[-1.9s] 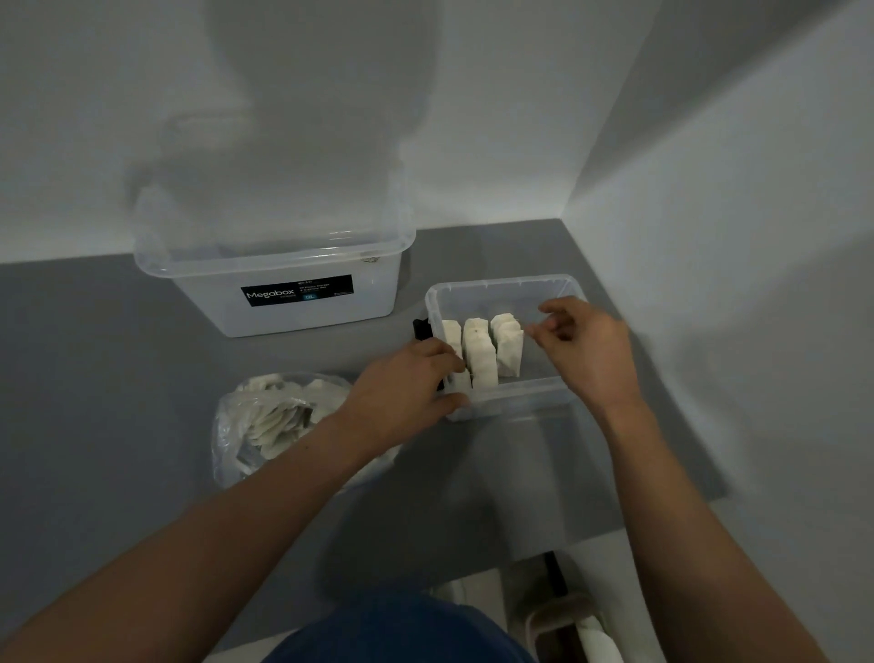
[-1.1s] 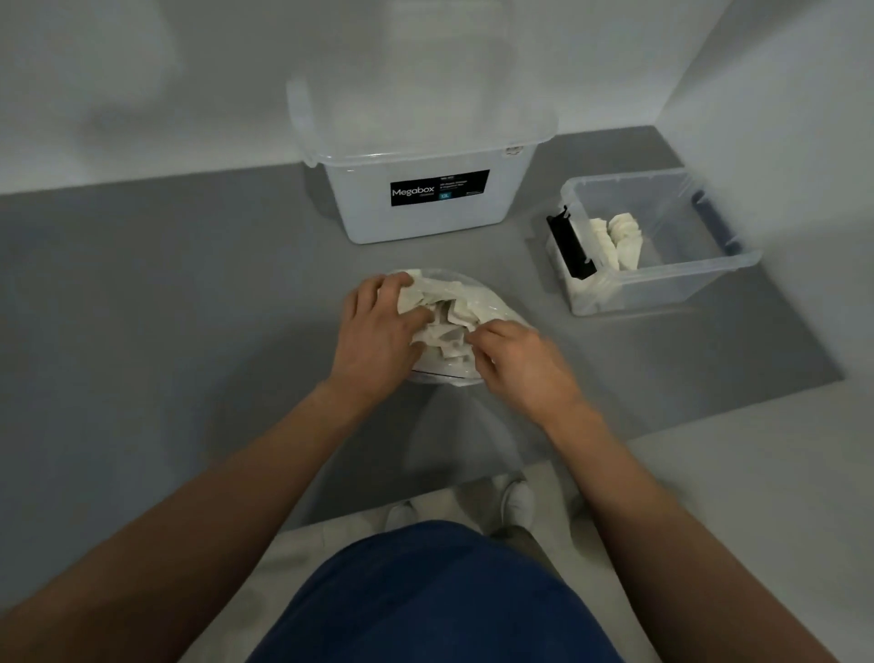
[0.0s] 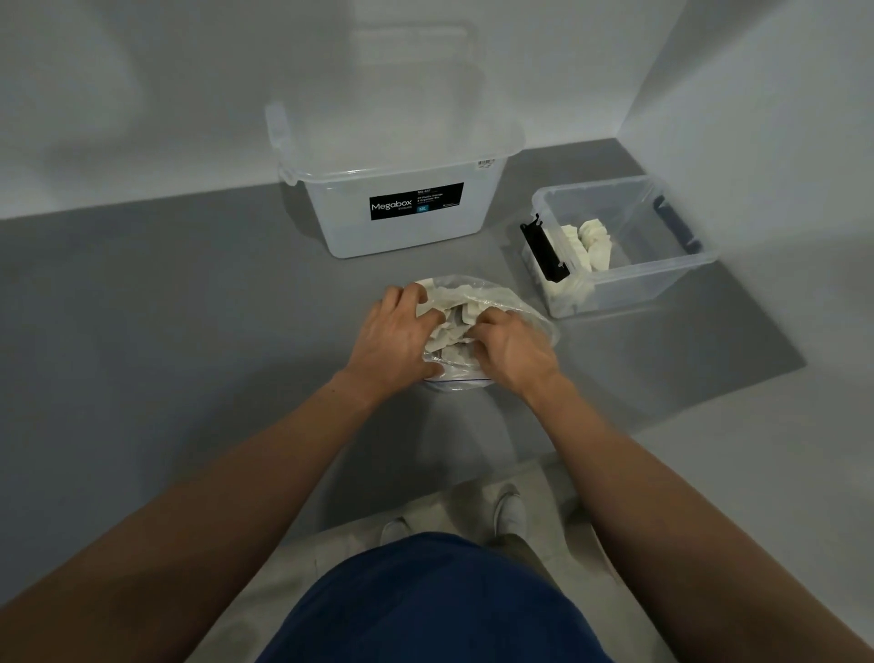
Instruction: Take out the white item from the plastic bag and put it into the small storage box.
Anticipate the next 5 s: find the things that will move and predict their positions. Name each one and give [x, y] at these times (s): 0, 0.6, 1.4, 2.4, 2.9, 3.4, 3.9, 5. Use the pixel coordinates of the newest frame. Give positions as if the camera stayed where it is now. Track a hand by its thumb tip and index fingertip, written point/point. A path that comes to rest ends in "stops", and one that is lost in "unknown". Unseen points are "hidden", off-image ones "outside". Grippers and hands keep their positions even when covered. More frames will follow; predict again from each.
white sachet: hidden [490, 286] [490, 269] [550, 247] [645, 201] [606, 259] [647, 243] hidden
white sachet: hidden [479, 268] [472, 248] [539, 231] [563, 202] [566, 199] [595, 212] [608, 269]
left hand: [440, 374]/[435, 318] [478, 303]/[479, 280] [467, 261]/[466, 264] [544, 258]/[530, 247] [563, 221]/[559, 215] [568, 223]/[564, 213] [589, 234]/[588, 218] [593, 268]/[593, 265]
right hand: [476, 345]/[468, 337] [506, 286]/[501, 283] [502, 272]/[507, 269] [566, 242]/[563, 229] [660, 188]/[654, 189] [613, 249]/[608, 252] [629, 183]/[616, 168] [610, 268]/[607, 265]

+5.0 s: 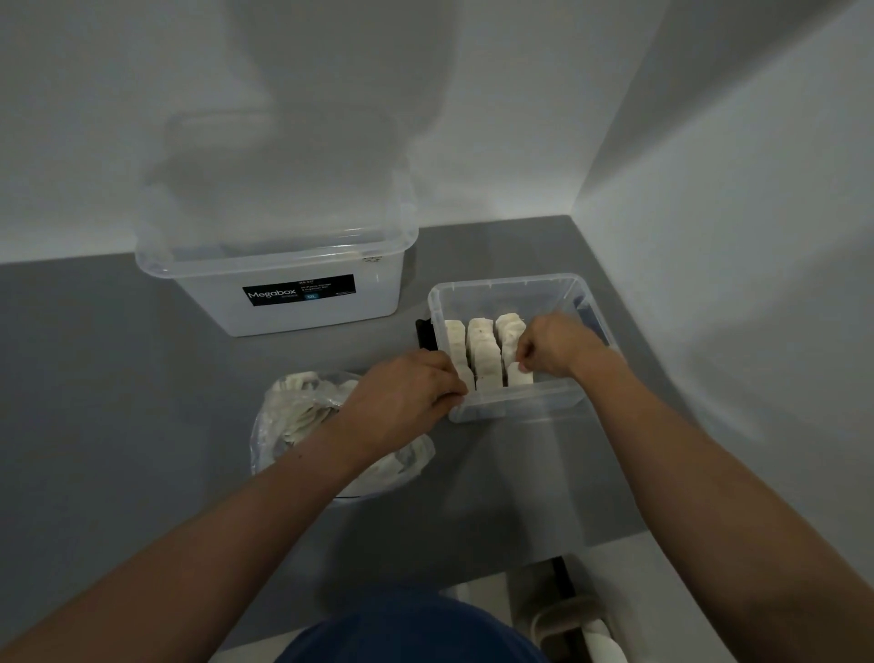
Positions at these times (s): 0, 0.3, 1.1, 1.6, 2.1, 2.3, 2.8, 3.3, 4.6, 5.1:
clear plastic bag of sachets: [335, 433] [335, 433] [333, 435] [332, 444] [328, 438] [322, 439] [328, 452] stops
white sachet: hidden hidden hidden hidden hidden hidden [293, 435] [290, 437] [309, 417] [442, 402]
white sachet: hidden hidden hidden hidden hidden hidden [301, 427] [278, 399] [293, 395] [350, 391]
white sachet: hidden hidden hidden hidden hidden hidden [298, 430] [263, 417] [282, 406] [338, 405]
white sachet: hidden hidden hidden hidden hidden hidden [296, 431] [258, 420] [279, 409] [336, 408]
left hand: [462, 392]/[468, 385] [452, 398]/[457, 380] [278, 487]/[292, 415] [270, 497]/[282, 415] [251, 471]/[267, 410] [259, 473]/[268, 412] [277, 460]/[268, 392] [272, 420]/[287, 410] [304, 423]/[309, 409] [353, 409]/[354, 401]
right hand: [521, 371]/[520, 366] [526, 341]/[528, 332] [342, 474]/[343, 451] [301, 443]/[301, 413] [296, 437]/[302, 430] [310, 448]/[320, 442] [323, 432]/[329, 425] [303, 448]/[306, 425] [316, 438]/[336, 398] [460, 393]/[454, 382]

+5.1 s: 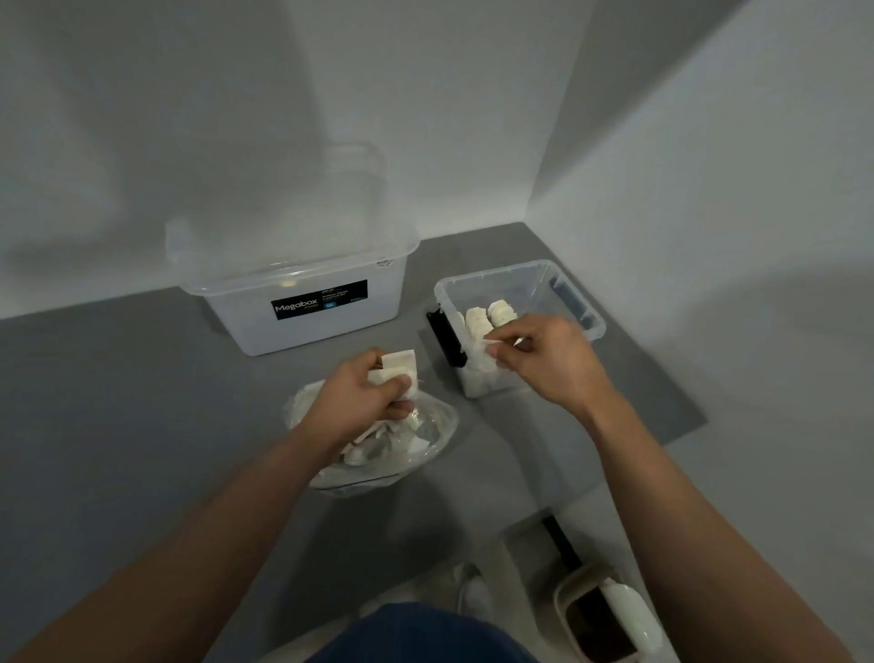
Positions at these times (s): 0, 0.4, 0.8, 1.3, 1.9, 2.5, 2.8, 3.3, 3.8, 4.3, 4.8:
white sachet: [483, 354] [538, 301] [525, 349] [528, 346] hidden hidden hidden hidden hidden hidden hidden
white sachet: [399, 365] [437, 336] [441, 326] [458, 321] [474, 305] [499, 329] [508, 328] [533, 300] [526, 348] [530, 343] hidden
white sachet: [391, 379] [428, 351] [429, 341] [443, 334] [452, 328] [484, 356] [488, 354] [468, 331] [442, 316] [461, 309] [491, 319]
white sachet: [389, 381] [427, 354] [428, 344] [442, 337] [450, 331] [483, 359] [487, 356] [467, 334] [441, 319] [460, 312] [478, 325]
left hand: [405, 379]/[403, 373] [442, 350]/[442, 344] [446, 339]/[443, 334] [458, 333]/[459, 328] [465, 326]/[467, 319] [497, 352]/[499, 344] [501, 350]/[504, 345] [476, 342]/[481, 319] [457, 324]/[452, 307] [474, 321]/[469, 308] [504, 342]/[498, 321]
right hand: [493, 348]/[486, 342] [549, 293]/[541, 293] [535, 346]/[530, 344] [521, 308]/[521, 306] [493, 321]/[492, 315] [512, 306]/[495, 295] [518, 309]/[509, 309] [543, 283]/[536, 289] [536, 341]/[529, 347] [524, 301]/[517, 302] [510, 315]/[508, 309]

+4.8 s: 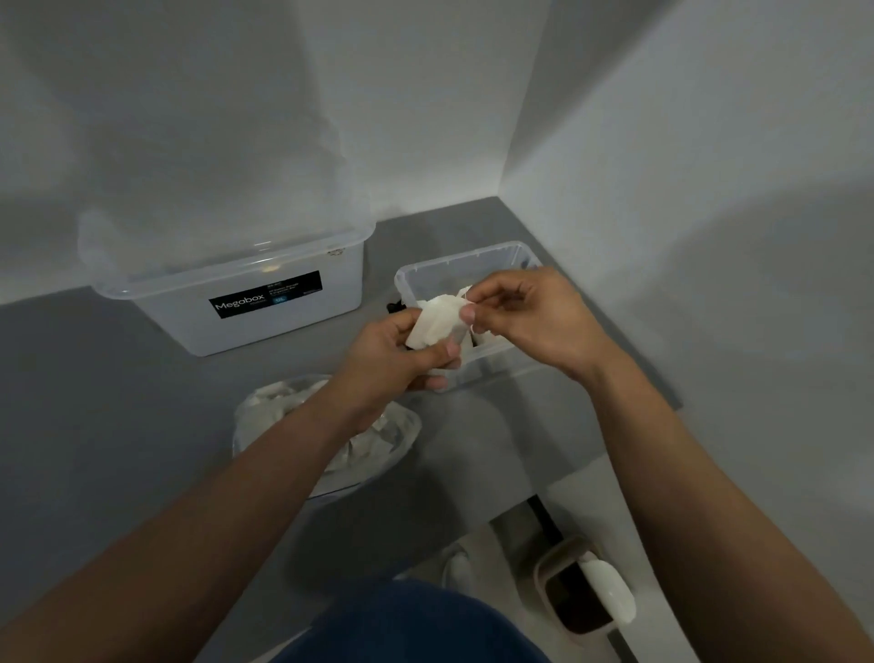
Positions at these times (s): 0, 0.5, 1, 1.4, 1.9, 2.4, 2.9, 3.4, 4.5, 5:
white sachet: [445, 319] [511, 313] [504, 286] [500, 302] [494, 295] [494, 294] hidden hidden [493, 289] [493, 289]
white sachet: [432, 325] [471, 328] [419, 294] [425, 298] [429, 298] [422, 299] [470, 286] [502, 294] [501, 303] [501, 303]
left hand: [460, 345]/[454, 320] [490, 349]/[491, 337] [444, 312]/[436, 295] [445, 314]/[441, 297] [448, 315]/[444, 298] [442, 315]/[437, 299] [480, 301]/[476, 291] [473, 354]/[470, 337] [472, 352]/[468, 337] [348, 388]/[342, 376]
right hand: [466, 314]/[465, 307] [533, 294]/[525, 294] [520, 268]/[513, 273] [513, 274]/[509, 283] [521, 284]/[517, 291] [538, 304]/[521, 298] [481, 266]/[470, 260] [509, 279]/[506, 283] [529, 296]/[533, 285] [452, 343]/[452, 331]

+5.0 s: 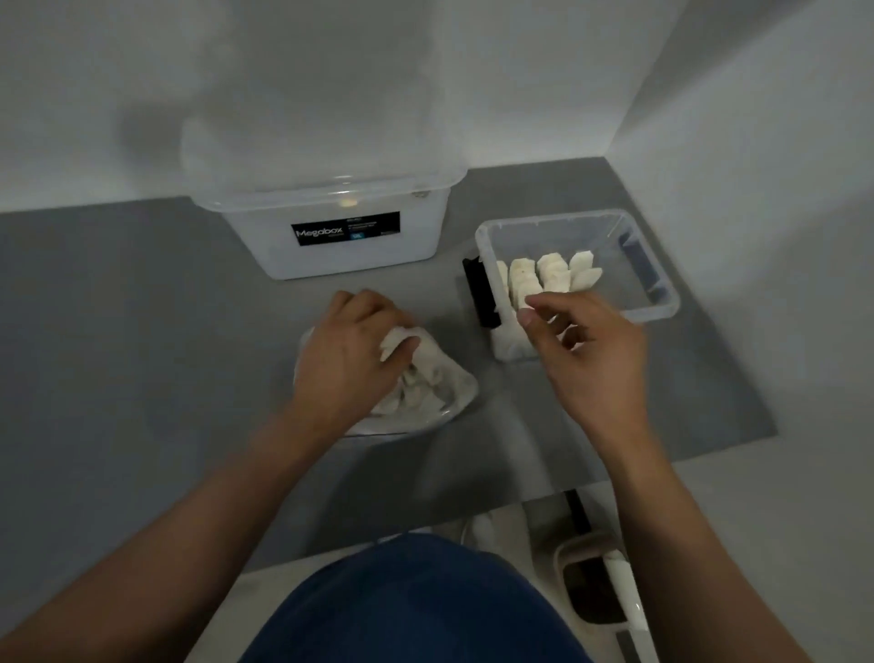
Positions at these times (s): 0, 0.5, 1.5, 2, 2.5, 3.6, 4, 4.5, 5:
clear plastic bag of sachets: [389, 383] [364, 372] [379, 363] [376, 370] stops
white sachet: hidden hidden [367, 360] [338, 357] [345, 366] [592, 261] [584, 297] [581, 279] [583, 275]
white sachet: hidden hidden hidden [331, 364] [328, 372] [395, 332] [406, 328] [419, 320] [421, 318]
white sachet: hidden hidden hidden [328, 368] [317, 393] [389, 356] [393, 357] [405, 346] [406, 342]
left hand: [409, 339]/[405, 327] [317, 409]/[319, 346] [333, 392]/[325, 331] [325, 343]/[355, 360] [334, 363]/[341, 359] [392, 345]/[392, 340] [397, 341]/[400, 333] [409, 336]/[410, 325] [412, 331]/[415, 317]
right hand: [528, 314]/[530, 301] [407, 391]/[403, 362] [380, 364]/[387, 365] [360, 359]/[358, 350] [356, 346]/[361, 325] [615, 243]/[608, 241] [611, 265]/[606, 272] [613, 262]/[605, 265] [593, 236]/[584, 231]

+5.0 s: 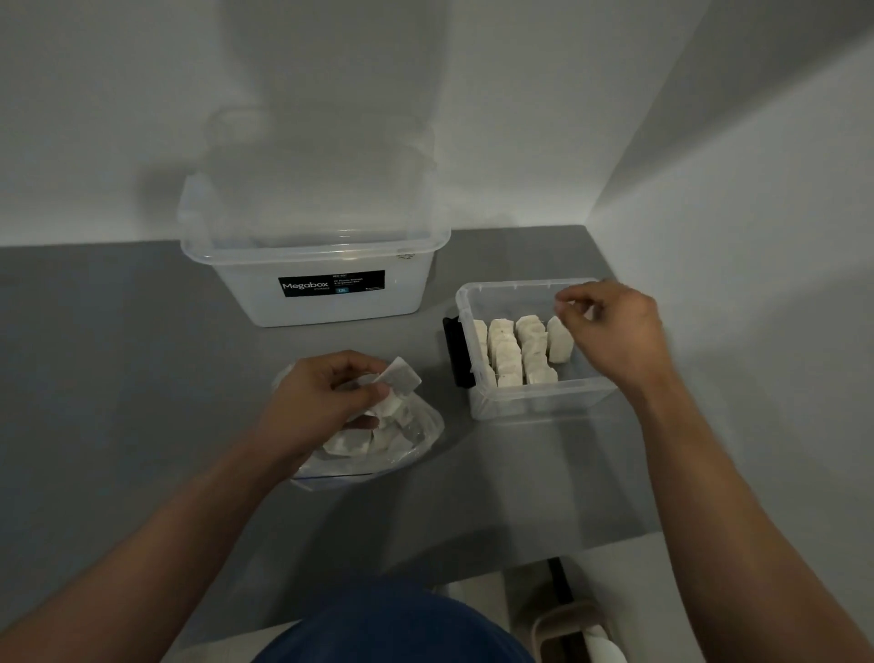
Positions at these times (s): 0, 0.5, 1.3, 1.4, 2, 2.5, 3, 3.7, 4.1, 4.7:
white sachet: [396, 377] [435, 377] [493, 373] [528, 344] [561, 339] [560, 341] hidden hidden hidden hidden
white sachet: [380, 401] [412, 383] [447, 371] [446, 372] [434, 350] [446, 339] [501, 339] [572, 354] [569, 358] hidden
left hand: [386, 390]/[390, 376] [416, 373]/[414, 363] [470, 388]/[480, 369] [455, 386]/[480, 366] [447, 359]/[443, 345] [453, 347]/[458, 331] [496, 352]/[495, 335] [505, 396]/[502, 386] [506, 395]/[503, 387] [391, 381]/[386, 364]
right hand: [566, 305]/[558, 299] [448, 382]/[446, 370] [505, 364]/[498, 357] [543, 336]/[540, 331] [579, 341]/[578, 340] [581, 326]/[576, 328] [519, 308]/[510, 293] [583, 340]/[576, 340] [582, 339]/[584, 341] [543, 357]/[542, 342]

